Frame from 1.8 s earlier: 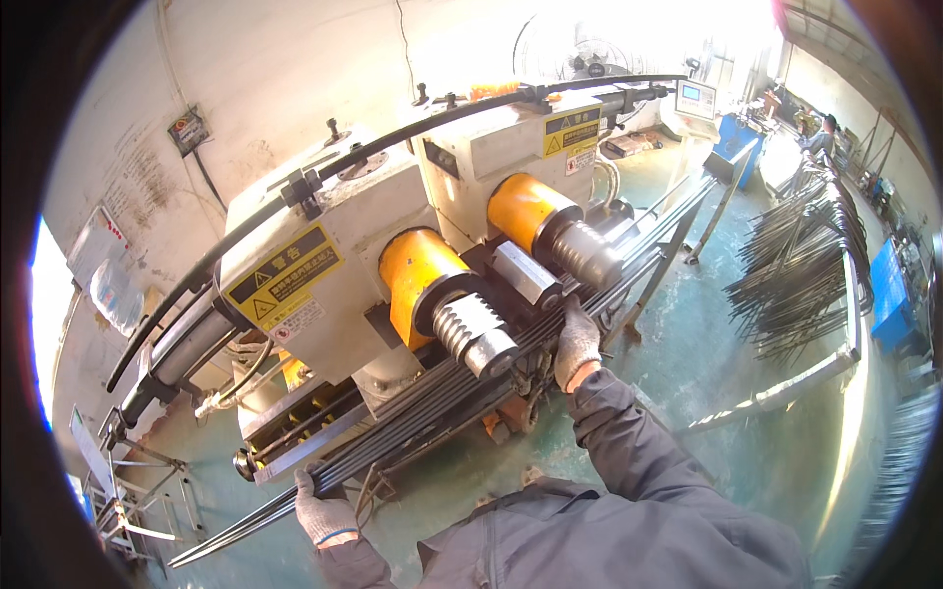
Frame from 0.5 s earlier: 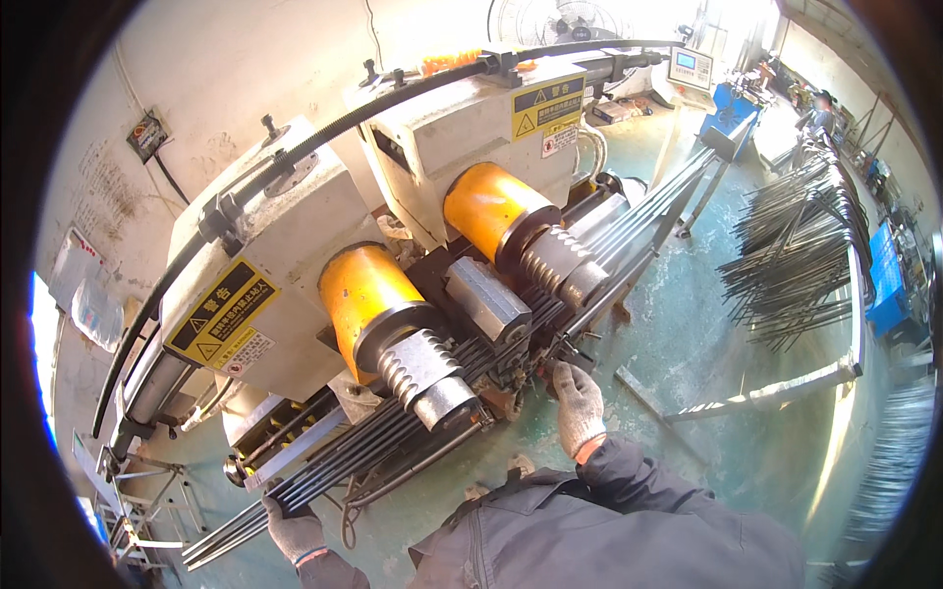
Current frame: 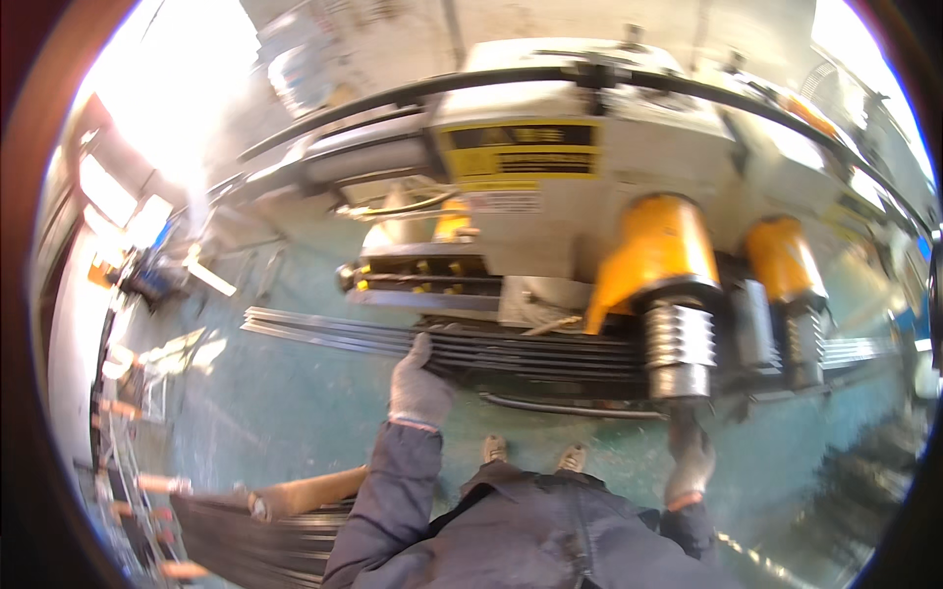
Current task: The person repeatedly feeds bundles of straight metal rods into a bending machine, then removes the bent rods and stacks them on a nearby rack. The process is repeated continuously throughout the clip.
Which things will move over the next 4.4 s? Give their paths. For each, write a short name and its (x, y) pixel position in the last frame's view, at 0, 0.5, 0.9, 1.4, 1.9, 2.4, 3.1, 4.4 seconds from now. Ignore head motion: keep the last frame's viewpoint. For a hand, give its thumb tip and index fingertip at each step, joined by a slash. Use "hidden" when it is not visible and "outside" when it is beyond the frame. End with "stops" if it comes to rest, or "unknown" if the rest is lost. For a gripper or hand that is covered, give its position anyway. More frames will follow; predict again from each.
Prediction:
bundle of dark metal rods: (722, 358) (560, 377) (467, 354) (561, 329) (719, 363) (719, 363) (716, 351) (741, 384)
left hand: (417, 334)/(442, 326) (259, 314)/(275, 305) (253, 314)/(259, 305) (239, 318)/(259, 312) (416, 379)/(417, 372) (404, 355)/(420, 341) (366, 323)/(390, 315) (741, 86)/(717, 35)
right hand: (694, 425)/(687, 425) (649, 468)/(643, 477) (635, 490)/(633, 496) (613, 465)/(607, 472) (650, 464)/(654, 461) (676, 424)/(675, 424) (754, 353)/(738, 343) (745, 329)/(735, 319)

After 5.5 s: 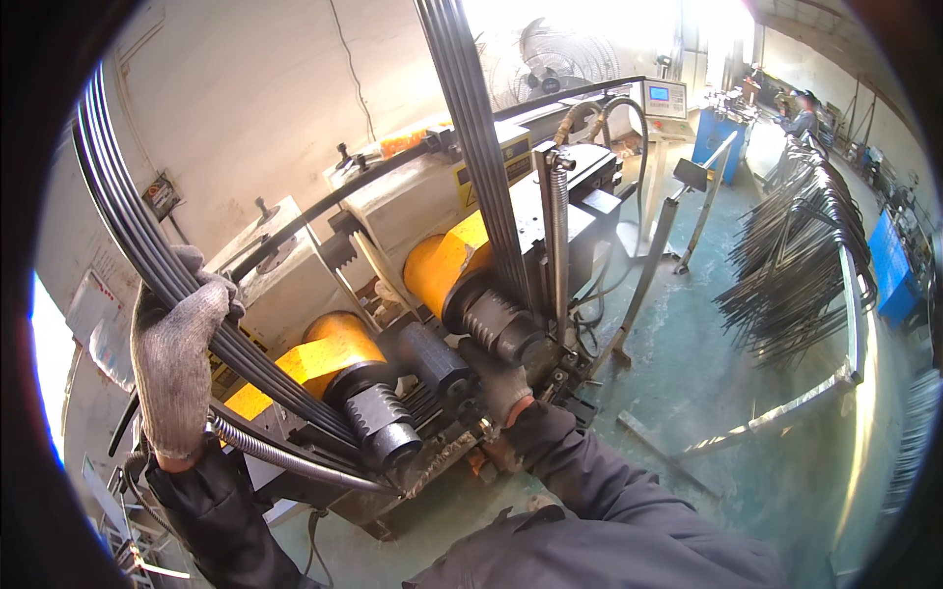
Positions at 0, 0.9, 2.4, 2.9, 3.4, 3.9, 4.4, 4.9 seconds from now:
bundle of dark metal rods: (435, 405) (439, 401) (482, 422) outside hidden hidden hidden hidden
left hand: (209, 288)/(199, 261) (192, 307)/(184, 275) (207, 428)/(199, 404) unknown
right hand: (460, 359)/(462, 344) (469, 364)/(462, 358) (492, 381)/(494, 358) outside unknown

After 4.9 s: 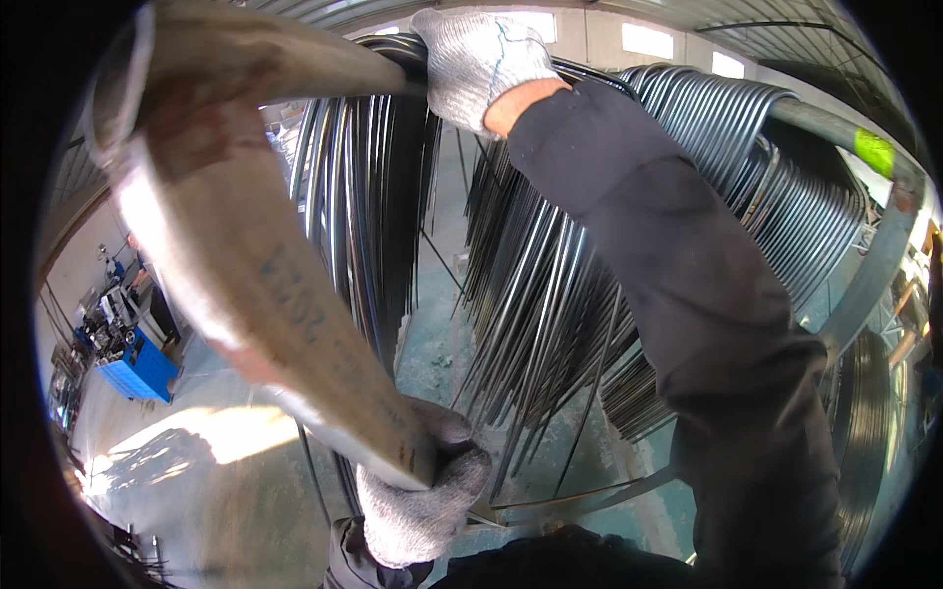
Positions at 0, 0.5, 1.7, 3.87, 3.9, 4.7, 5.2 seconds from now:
left hand: (479, 462)/(443, 420) (454, 453)/(419, 441) (425, 453)/(422, 456) unknown
right hand: (432, 59)/(421, 39) (447, 73)/(442, 60) outside unknown

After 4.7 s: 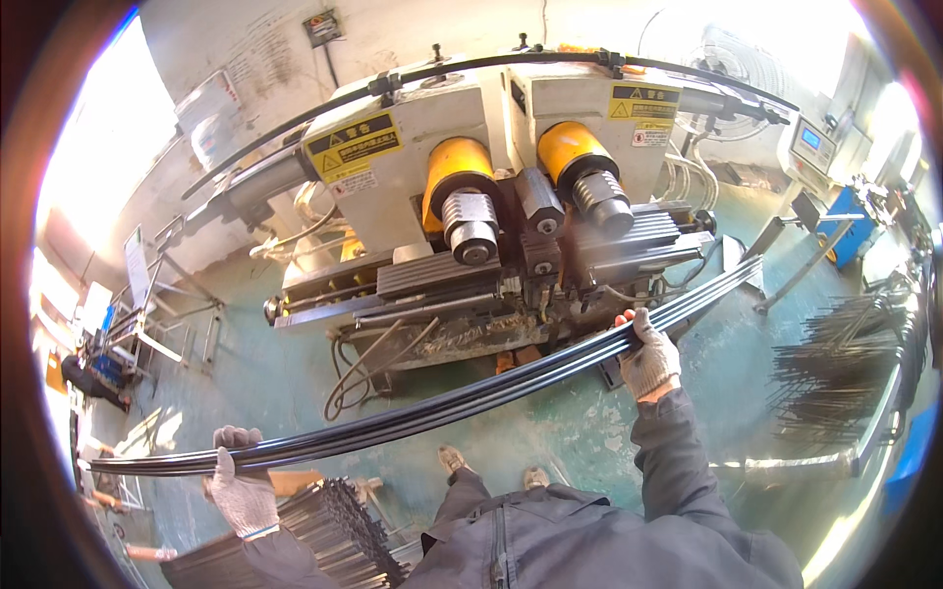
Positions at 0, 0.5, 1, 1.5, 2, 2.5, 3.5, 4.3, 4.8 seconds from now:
bundle of dark metal rods: (479, 398) (481, 287) (528, 269) (527, 275) (535, 266) (549, 248) (601, 277) stops
left hand: (221, 452)/(223, 431) (277, 314)/(290, 315) (276, 304)/(289, 300) (317, 287)/(331, 287) (286, 300)/(301, 296) (306, 304)/(316, 292) (187, 345)/(196, 340) (196, 337)/(205, 323) (187, 337)/(199, 330)
right hand: (645, 311)/(639, 311) (587, 251)/(581, 247) (583, 254)/(570, 250) (570, 258)/(560, 259) (573, 244)/(557, 262) (607, 310)/(611, 301) (432, 326)/(433, 325) (446, 333)/(446, 337) (482, 371)/(482, 375)

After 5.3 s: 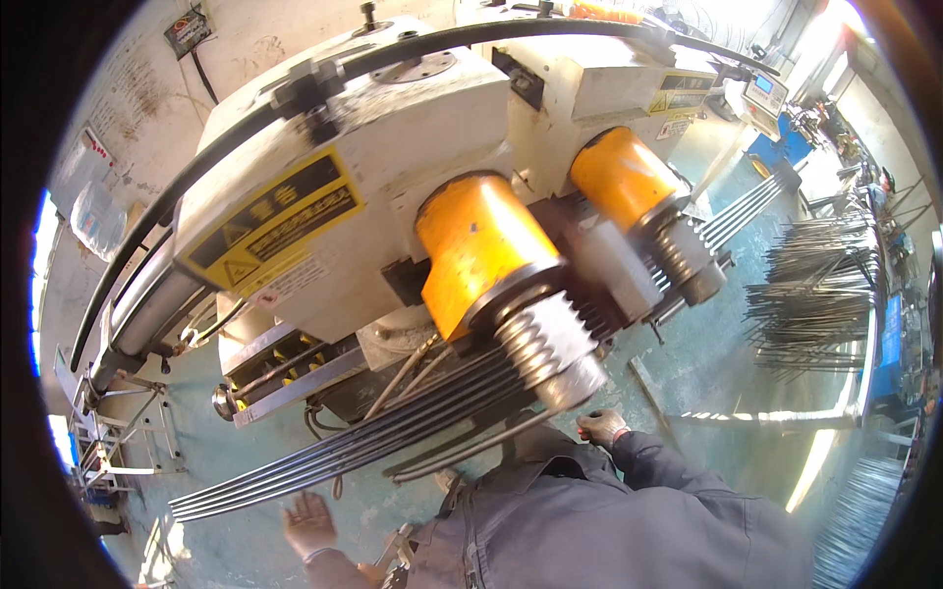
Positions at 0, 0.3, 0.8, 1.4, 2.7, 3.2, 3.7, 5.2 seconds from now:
bundle of dark metal rods: (597, 317) (597, 317) (597, 317) (587, 315) (663, 333) (683, 337) (700, 339) (690, 329)
left hand: (280, 511)/(291, 497) (373, 477)/(368, 462) (377, 472)/(387, 467) (287, 472)/(279, 458) outside outside outside (633, 184)/(491, 33)
right hand: (578, 418)/(580, 428) (600, 396)/(603, 402) (618, 395)/(615, 389) (631, 291)/(605, 284) (610, 269)/(600, 252) (615, 268)/(606, 253) (618, 269)/(609, 255) (597, 293)/(587, 269)

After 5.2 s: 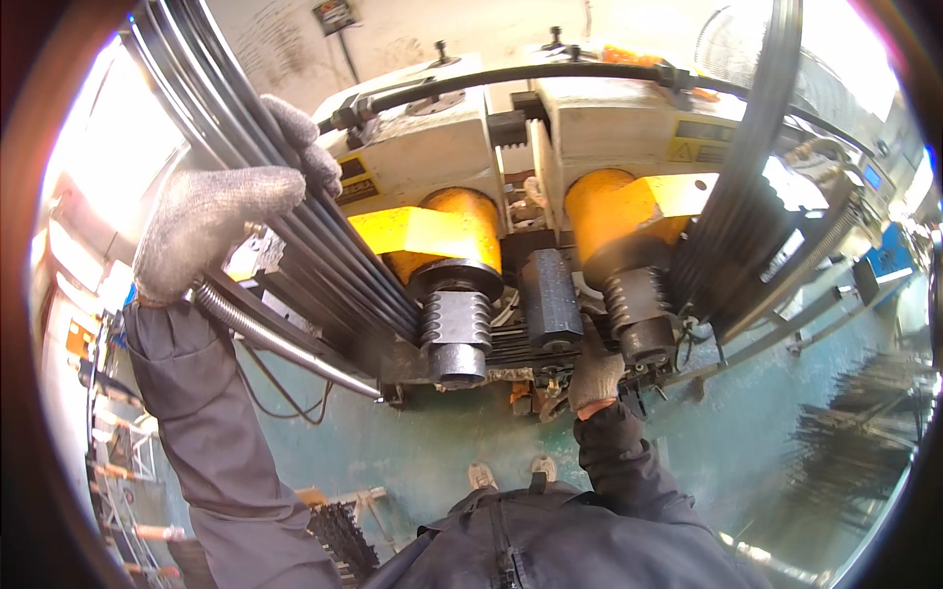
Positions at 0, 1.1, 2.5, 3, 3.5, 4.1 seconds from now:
bundle of dark metal rods: (530, 348) (486, 580) hidden hidden hidden hidden
left hand: (300, 183)/(312, 126) (223, 477)/(211, 477) unknown
right hand: (579, 332)/(577, 306) (601, 386)/(605, 364) unknown

